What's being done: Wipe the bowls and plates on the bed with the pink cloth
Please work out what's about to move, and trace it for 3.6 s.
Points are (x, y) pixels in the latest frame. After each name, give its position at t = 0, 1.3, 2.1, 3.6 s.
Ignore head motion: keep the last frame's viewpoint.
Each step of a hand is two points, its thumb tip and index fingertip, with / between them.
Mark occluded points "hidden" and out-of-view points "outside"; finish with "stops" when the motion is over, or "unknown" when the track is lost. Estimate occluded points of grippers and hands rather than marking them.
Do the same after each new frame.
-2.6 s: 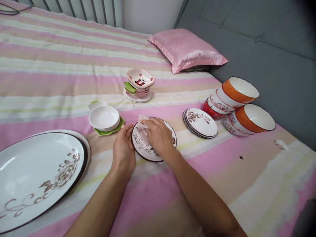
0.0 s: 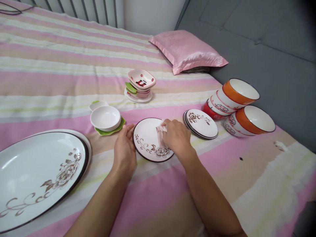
pink cloth: (161, 135) (147, 159) (136, 139) (141, 148)
right hand: (164, 131)/(163, 125) (141, 158)/(139, 149) (136, 136)/(135, 129) (147, 151)/(131, 148)

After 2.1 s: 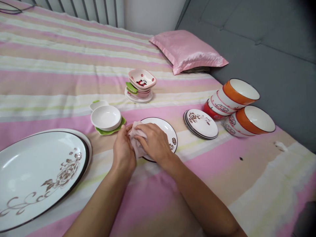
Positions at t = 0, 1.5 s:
pink cloth: (137, 138) (141, 148)
right hand: (136, 136)/(135, 129) (147, 151)/(132, 148)

